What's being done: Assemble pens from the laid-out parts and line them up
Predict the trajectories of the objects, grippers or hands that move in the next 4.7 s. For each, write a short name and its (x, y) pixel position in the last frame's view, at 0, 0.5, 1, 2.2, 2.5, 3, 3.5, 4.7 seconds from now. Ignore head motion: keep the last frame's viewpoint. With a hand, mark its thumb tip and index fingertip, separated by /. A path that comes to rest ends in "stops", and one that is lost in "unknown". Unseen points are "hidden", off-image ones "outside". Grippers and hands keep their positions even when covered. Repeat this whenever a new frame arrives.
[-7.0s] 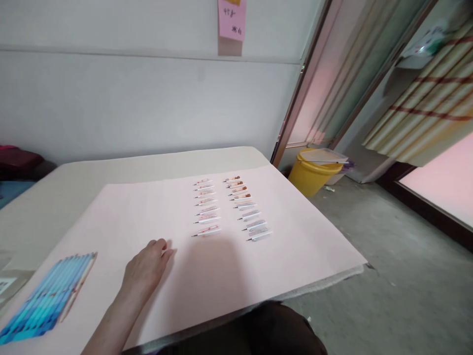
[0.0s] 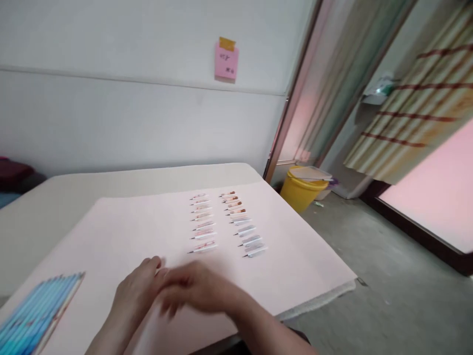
white pen refill with tip: (203, 249) (203, 249) (203, 248) (205, 245) (203, 248) (179, 259) (174, 263) (170, 261)
left hand: (164, 265)/(160, 273) (181, 271)/(179, 276) (192, 270)/(190, 268) (175, 263)/(171, 262) (168, 261)/(164, 260) (160, 258)/(157, 255) (158, 254)/(158, 253) (163, 257)/(160, 259)
right hand: (173, 273)/(172, 280) (216, 249)/(213, 248) (214, 249)/(211, 249) (220, 244)/(220, 245) (217, 252)/(214, 255) (198, 265)/(193, 265) (197, 268)/(191, 271) (214, 238)/(214, 244)

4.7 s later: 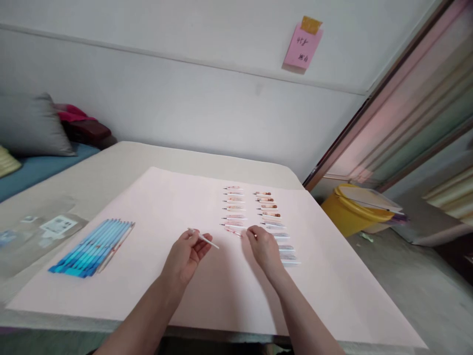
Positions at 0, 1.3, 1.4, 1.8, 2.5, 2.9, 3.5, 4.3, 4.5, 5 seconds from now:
pink patterned pen barrel: (235, 232) (219, 243) (217, 243) (212, 245) (211, 244) (208, 243) stops
white pen refill with tip: (204, 239) (194, 232) (194, 233) (196, 235) (196, 234) (195, 231) (188, 226) (192, 227) stops
left hand: (200, 233)/(197, 234) (189, 228)/(186, 229) (189, 227)/(186, 228) (195, 229)/(193, 231) (197, 228)/(196, 230) (197, 225)/(195, 228) (196, 223)/(194, 228) (196, 223)/(193, 219) stops
right hand: (249, 232)/(246, 237) (230, 249)/(231, 252) (228, 249)/(230, 253) (223, 251)/(224, 256) (223, 250)/(222, 254) (220, 250)/(216, 250) (215, 254)/(214, 259) (215, 253)/(216, 262) (215, 253)/(216, 265) (215, 252)/(214, 266)

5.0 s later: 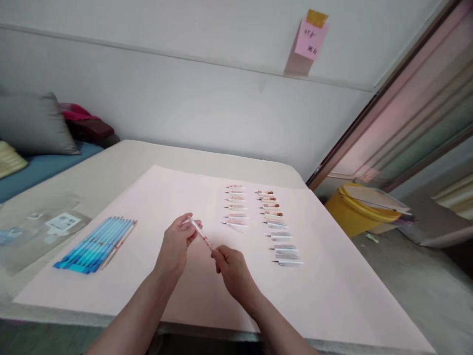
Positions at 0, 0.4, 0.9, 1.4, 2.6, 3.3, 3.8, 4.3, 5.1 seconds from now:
pink patterned pen barrel: (206, 242) (207, 241) (208, 241) (208, 241) (210, 245) (171, 226) (133, 226) (130, 233) (125, 245)
left hand: (198, 223)/(194, 215) (199, 223)/(193, 216) (199, 223)/(193, 214) (199, 224)/(192, 214) (204, 227)/(204, 222) (162, 232)/(168, 229) (139, 228)/(133, 233) (153, 221)/(151, 227) unknown
right hand: (216, 250)/(215, 265) (216, 250)/(212, 263) (215, 250)/(211, 262) (215, 252)/(211, 263) (214, 247)/(209, 258) (216, 246)/(209, 256) (220, 247)/(216, 255) (239, 231)/(234, 237) (243, 234)/(239, 231)

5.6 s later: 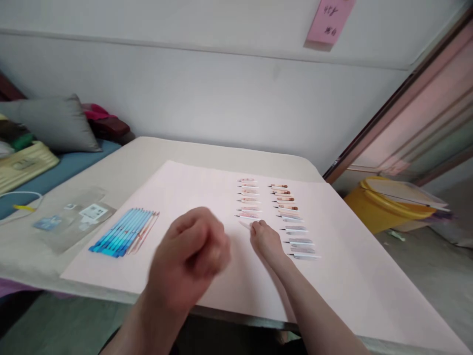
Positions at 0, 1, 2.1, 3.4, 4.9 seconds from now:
white pen refill with tip: (246, 225) (246, 217) (223, 226) (222, 225) (210, 218)
pink patterned pen barrel: (250, 215) (250, 215) (250, 215) (248, 214) (229, 225)
left hand: (196, 227)/(195, 249) (223, 226)/(220, 225) (210, 215)/(209, 216) (218, 221)/(216, 222) (212, 216)/(210, 218)
right hand: (254, 229)/(252, 229) (260, 224)/(257, 224) (246, 235)/(245, 240) (254, 223)/(250, 217) (244, 231)/(245, 233)

